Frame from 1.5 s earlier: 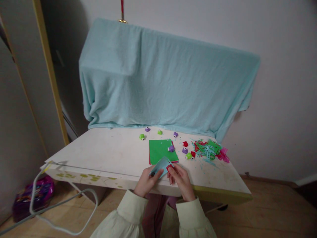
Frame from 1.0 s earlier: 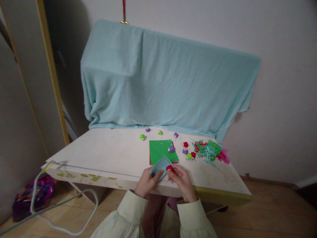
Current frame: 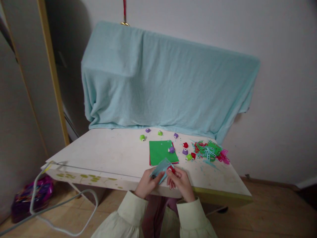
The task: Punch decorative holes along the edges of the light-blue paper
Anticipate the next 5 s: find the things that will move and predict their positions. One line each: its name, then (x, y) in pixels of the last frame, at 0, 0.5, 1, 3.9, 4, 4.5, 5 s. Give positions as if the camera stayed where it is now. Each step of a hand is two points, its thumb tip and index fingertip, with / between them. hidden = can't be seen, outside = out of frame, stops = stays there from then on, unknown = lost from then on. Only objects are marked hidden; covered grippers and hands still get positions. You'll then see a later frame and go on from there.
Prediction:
right hand: (168, 171)/(168, 176) (169, 171)/(169, 176) (169, 169)/(171, 175) (174, 167)/(171, 172) (173, 167)/(171, 174) (168, 170)/(168, 173) (168, 170)/(168, 173)

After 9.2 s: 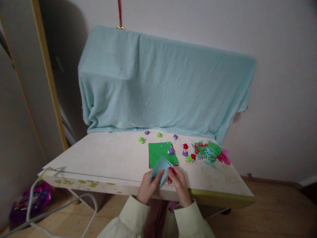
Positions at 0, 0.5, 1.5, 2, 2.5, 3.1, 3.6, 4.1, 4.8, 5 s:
red craft punch: (171, 170) (173, 169) (175, 168) (175, 167) (175, 166) (176, 166) (176, 166) (176, 167) (172, 171) (172, 171)
right hand: (169, 170)/(169, 175) (171, 168)/(170, 173) (180, 165)/(172, 173) (180, 166)/(174, 164) (175, 166)/(172, 165) (176, 167)/(173, 163) (176, 167)/(174, 164) (176, 168)/(173, 166) (172, 173)/(169, 171) (173, 171)/(170, 172)

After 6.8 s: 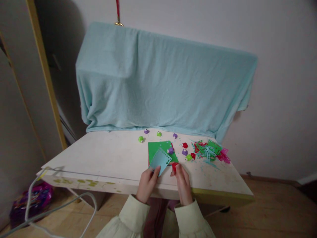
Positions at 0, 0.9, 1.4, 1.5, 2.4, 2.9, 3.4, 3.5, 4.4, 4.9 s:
light-blue paper sheet: (160, 161) (160, 163) (162, 163) (163, 164) (165, 165) (165, 167) (166, 170) (166, 167) (162, 163) (162, 164)
red craft punch: (175, 168) (170, 167) (169, 169) (169, 169) (169, 172) (170, 172) (174, 173) (174, 173) (171, 171) (171, 170)
left hand: (159, 168)/(158, 177) (161, 170)/(160, 176) (162, 170)/(162, 174) (162, 171)/(162, 175) (162, 171)/(164, 175) (163, 172)/(164, 177) (165, 173)/(167, 174) (165, 174)/(167, 173) (162, 171)/(162, 176) (162, 171)/(162, 177)
right hand: (179, 166)/(173, 167) (170, 170)/(172, 165) (168, 172)/(169, 168) (168, 171)/(169, 169) (165, 174)/(166, 173) (167, 172)/(167, 173) (169, 169)/(168, 171) stops

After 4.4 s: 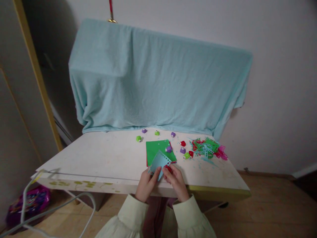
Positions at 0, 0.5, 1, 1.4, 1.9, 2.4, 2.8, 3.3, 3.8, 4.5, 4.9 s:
right hand: (164, 168)/(164, 171) (166, 167)/(166, 171) (169, 165)/(168, 167) (170, 164)/(169, 166) (171, 164)/(169, 166) (170, 164)/(168, 167) stops

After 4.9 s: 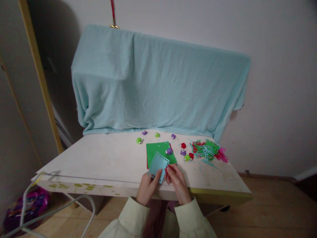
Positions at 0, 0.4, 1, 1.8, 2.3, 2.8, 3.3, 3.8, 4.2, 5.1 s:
right hand: (169, 168)/(167, 170) (168, 169)/(167, 171) (169, 168)/(167, 170) (167, 171)/(166, 170) (167, 171)/(165, 172) (165, 173)/(165, 171) stops

